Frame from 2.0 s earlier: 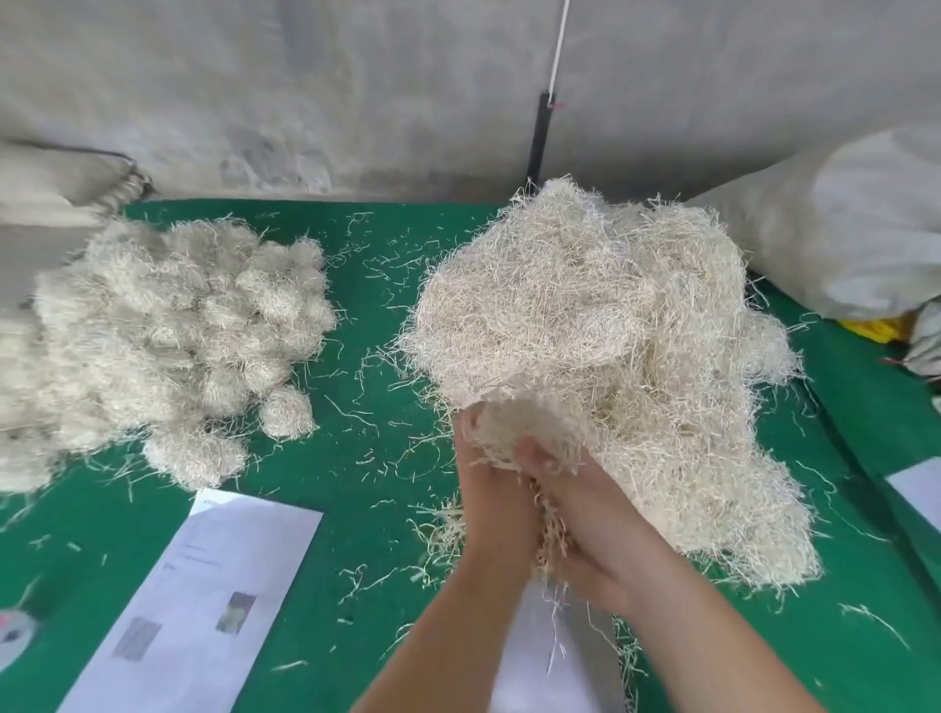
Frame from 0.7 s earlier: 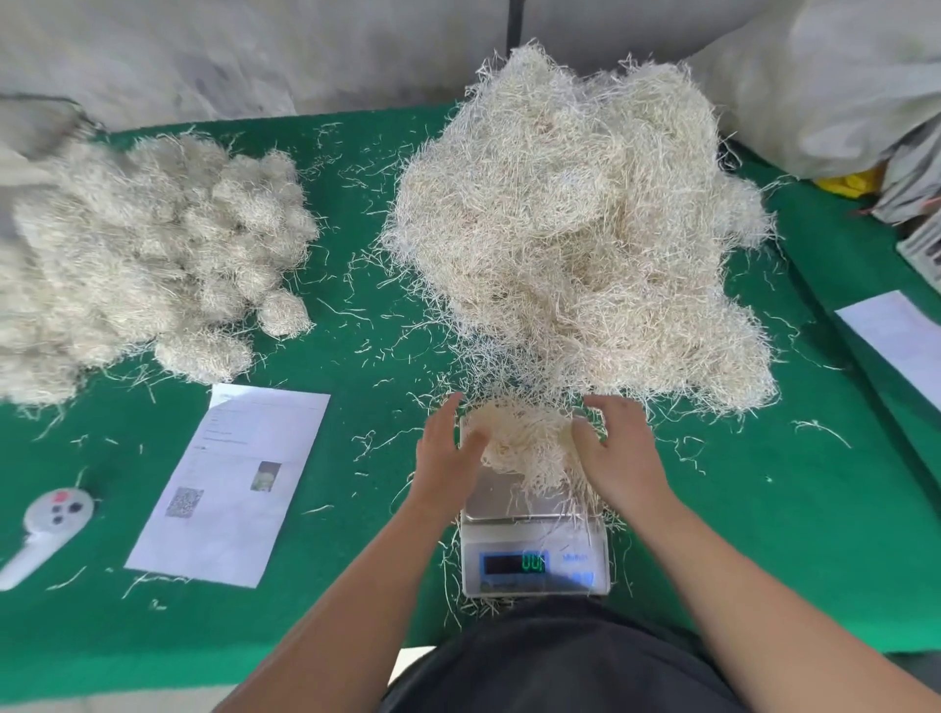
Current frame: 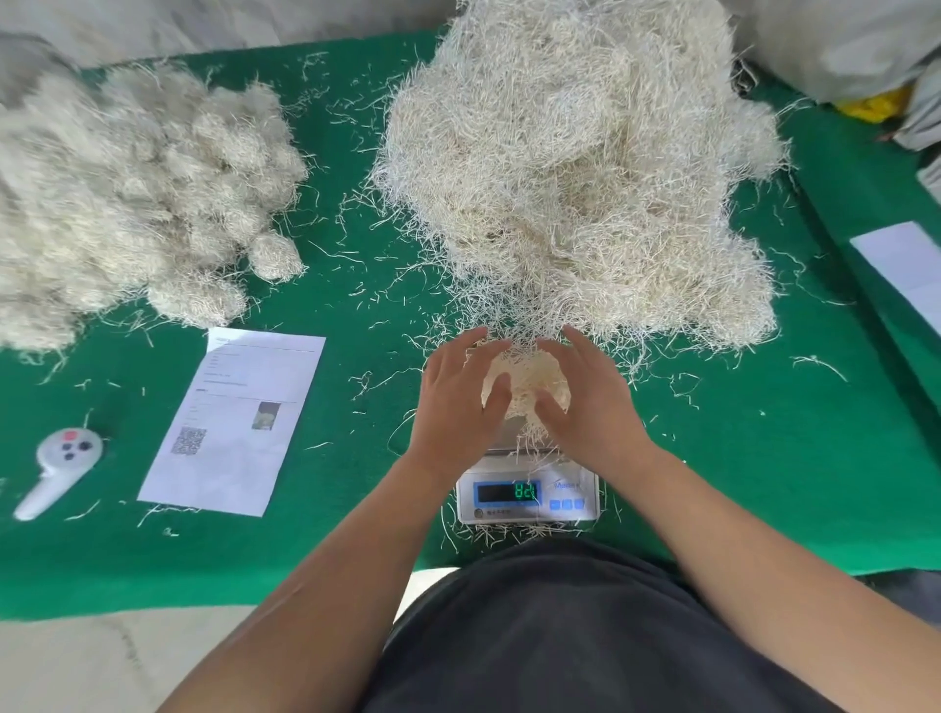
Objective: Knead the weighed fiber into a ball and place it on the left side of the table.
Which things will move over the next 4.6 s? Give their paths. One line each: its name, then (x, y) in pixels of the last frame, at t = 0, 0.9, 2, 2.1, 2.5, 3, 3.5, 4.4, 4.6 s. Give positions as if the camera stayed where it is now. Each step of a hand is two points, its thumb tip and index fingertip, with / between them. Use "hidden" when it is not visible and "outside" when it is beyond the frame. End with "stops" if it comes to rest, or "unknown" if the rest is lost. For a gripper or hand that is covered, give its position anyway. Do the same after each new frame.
small tuft of pale fiber: hidden (525, 312) (514, 246) (509, 252) (497, 254) (510, 273) (527, 277) (523, 293) hidden
left hand: (502, 377)/(506, 343) (492, 324)/(493, 300) (510, 220)/(510, 222) (503, 217)/(497, 225) (462, 203)/(475, 199) (441, 216)/(478, 270) (403, 223)/(434, 252) (515, 268)/(497, 276) (495, 323)/(479, 333)
right hand: (537, 394)/(542, 341) (524, 275)/(537, 279) (517, 297)/(542, 212) (515, 295)/(531, 239) (563, 258)/(560, 256) (586, 262)/(576, 239) (608, 246)/(598, 247) (542, 279)/(546, 289) (551, 328)/(550, 320)

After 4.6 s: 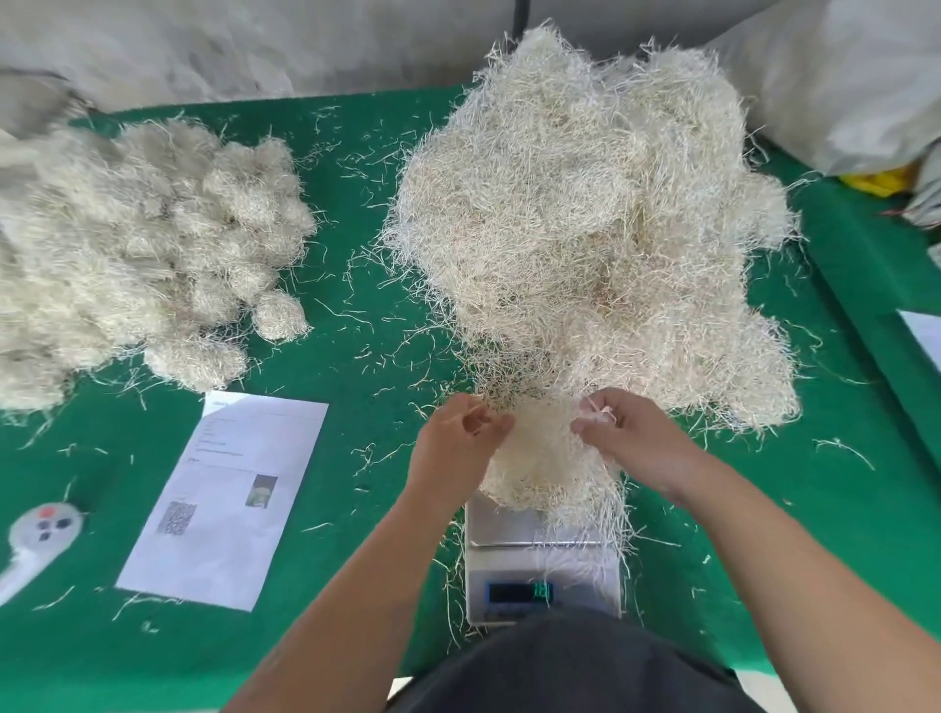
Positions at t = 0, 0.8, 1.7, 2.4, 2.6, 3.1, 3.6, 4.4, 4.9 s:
bunch of pale fiber: (547, 468) (568, 484) (520, 466) (549, 101) outside (560, 35) (573, 106) (614, 97) (553, 142)
left hand: (514, 416)/(496, 424) (544, 459)/(545, 412) (529, 474)/(479, 440) (492, 87)/(510, 84) outside outside/(557, 66) (597, 118)/(597, 7) outside (618, 92)/(590, 74)
right hand: (572, 422)/(570, 410) (571, 459)/(580, 399) (558, 513)/(541, 447) (466, 33)/outside outside outside outside outside/(535, 13) (613, 44)/(544, 86)

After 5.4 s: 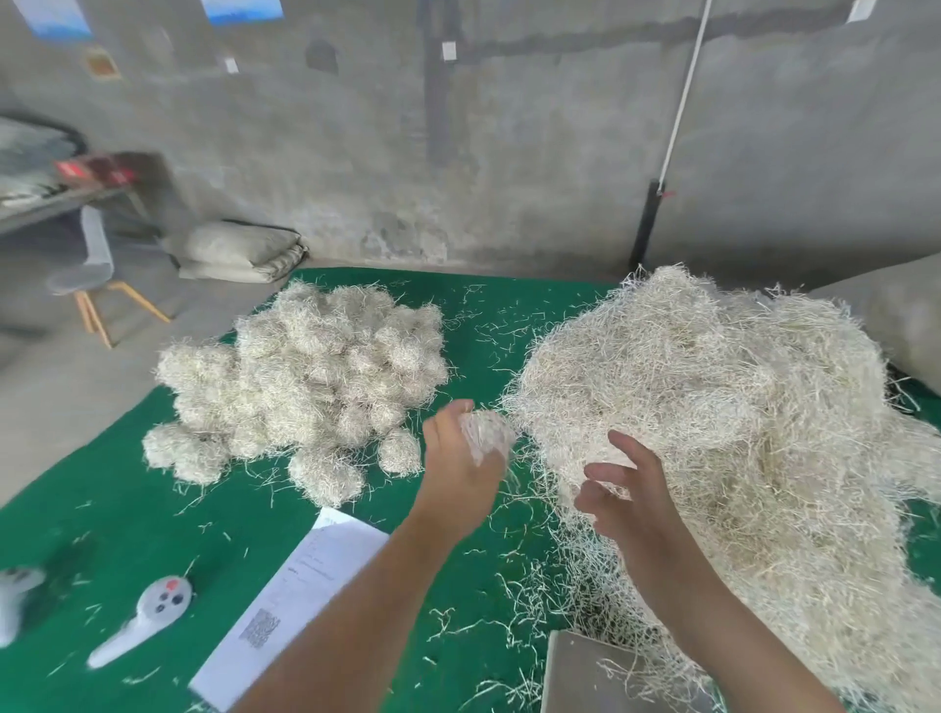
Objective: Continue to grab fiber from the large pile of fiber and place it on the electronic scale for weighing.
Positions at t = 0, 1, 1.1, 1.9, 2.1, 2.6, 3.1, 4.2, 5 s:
bunch of pale fiber: (485, 435) (380, 438) stops
bunch of pale fiber: hidden (699, 638) (701, 637) (697, 515) (692, 506) (743, 497) (731, 495) (676, 486) (650, 456)
left hand: (500, 449)/(477, 401) (665, 629)/(664, 595) (670, 635)/(672, 600) (679, 511)/(650, 456) (641, 488)/(605, 441) (749, 532)/(710, 442) (767, 505)/(744, 481) (698, 437)/(681, 456) (623, 411)/(635, 421)
right hand: (588, 473)/(611, 423) (769, 690)/(741, 619) (764, 655)/(738, 615) (749, 583)/(758, 528) (779, 565)/(800, 530) (787, 534)/(773, 449) (756, 548)/(762, 459) (749, 499)/(732, 469) (661, 496)/(677, 431)

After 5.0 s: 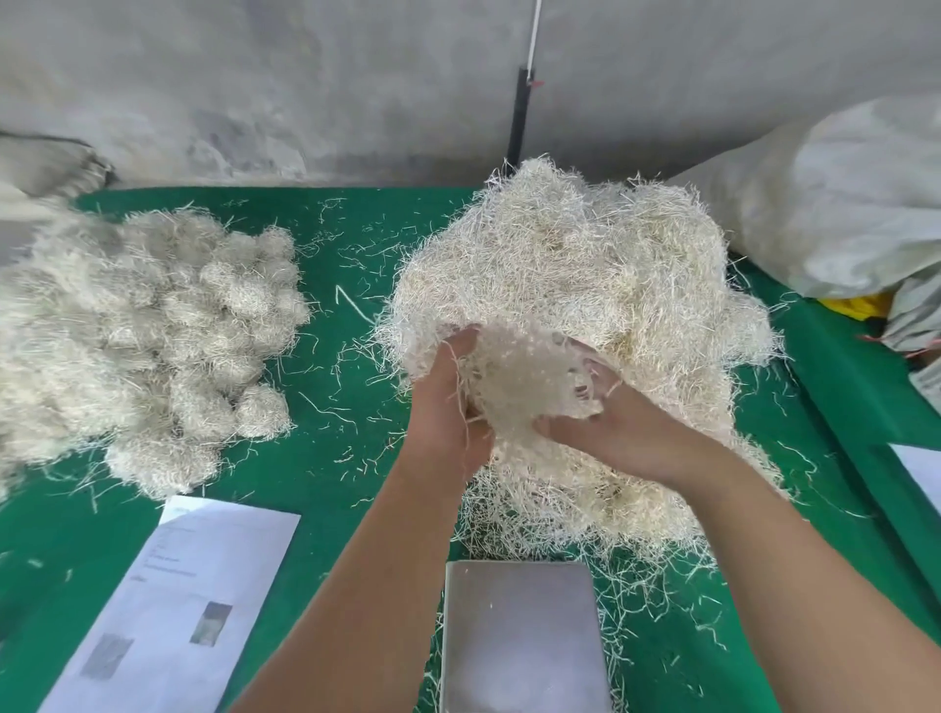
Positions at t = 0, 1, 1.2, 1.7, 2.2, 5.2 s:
bunch of pale fiber: (518, 379) (504, 474) (507, 479) (538, 441) (489, 446) (441, 438)
left hand: (483, 334)/(501, 342) (469, 434)/(466, 450) (477, 432)/(460, 448) (542, 442)/(531, 435) (470, 380)/(461, 401) unknown
right hand: (529, 423)/(544, 346) (559, 475)/(570, 420) (570, 480)/(571, 459) (547, 474)/(551, 400) (534, 477)/(546, 472) (528, 460)/(502, 453)

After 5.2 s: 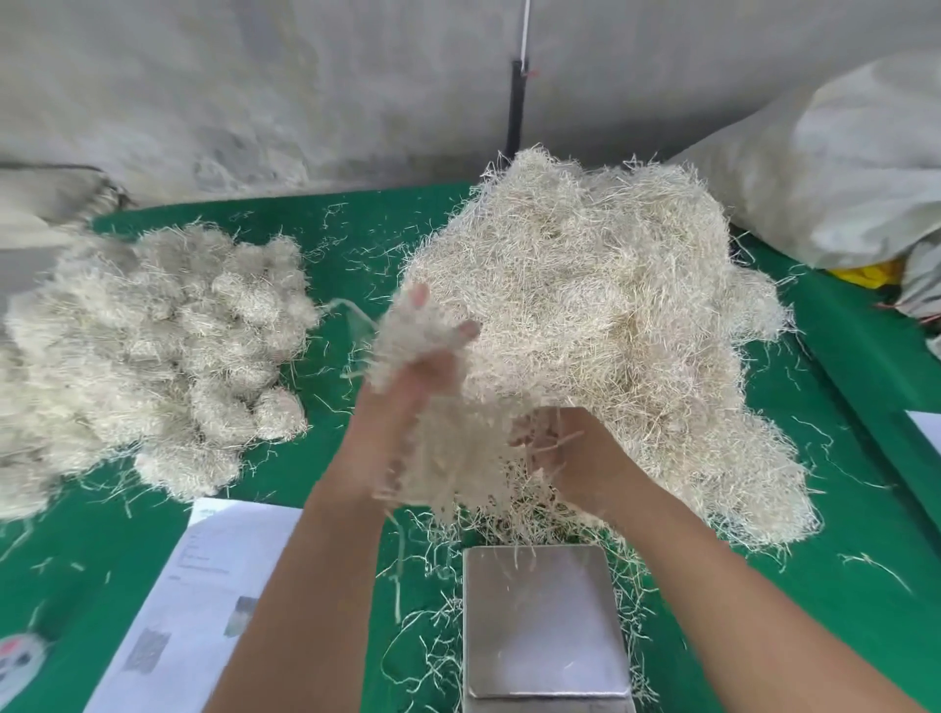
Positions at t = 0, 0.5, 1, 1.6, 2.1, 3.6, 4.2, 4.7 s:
bunch of pale fiber: (448, 426) (475, 447) (533, 504) (530, 598) (548, 622) (562, 405) (902, 251) (766, 325)
right hand: (535, 443)/(509, 438) (559, 401)/(562, 419) (550, 500)/(540, 487) (566, 635)/(593, 589) (564, 631)/(579, 552) (580, 338)/(536, 281) outside/(849, 178) (937, 197)/(760, 102)

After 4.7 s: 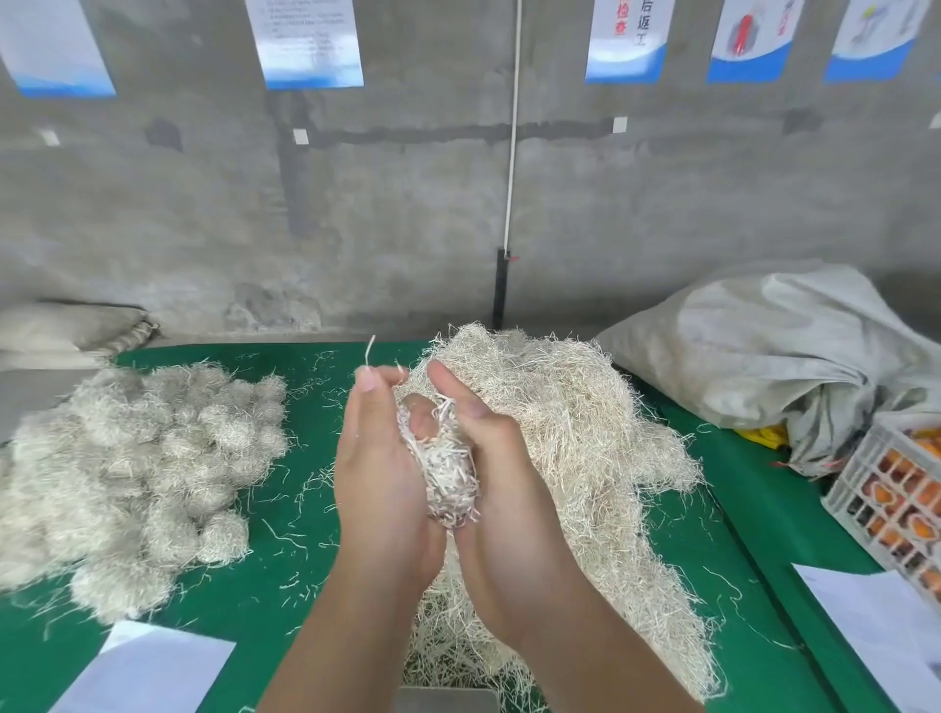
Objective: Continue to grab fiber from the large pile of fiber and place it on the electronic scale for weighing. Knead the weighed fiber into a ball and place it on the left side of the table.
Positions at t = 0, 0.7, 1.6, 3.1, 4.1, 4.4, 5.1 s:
bunch of pale fiber: (441, 463) (470, 484) (448, 525) (194, 483) stops
bunch of pale fiber: hidden hidden hidden (505, 628) (482, 540) (477, 525) (472, 521)
left hand: (382, 364)/(426, 372) (471, 442)/(453, 411) (445, 471)/(417, 444) (475, 634)/(466, 589) (462, 513)/(466, 515) (484, 483)/(487, 495) (461, 538)/(469, 534)
right hand: (436, 410)/(429, 356) (466, 399)/(457, 473) (447, 459)/(424, 506) (541, 645)/(544, 613) (487, 581)/(516, 498) (520, 573)/(508, 549) (493, 537)/(492, 487)

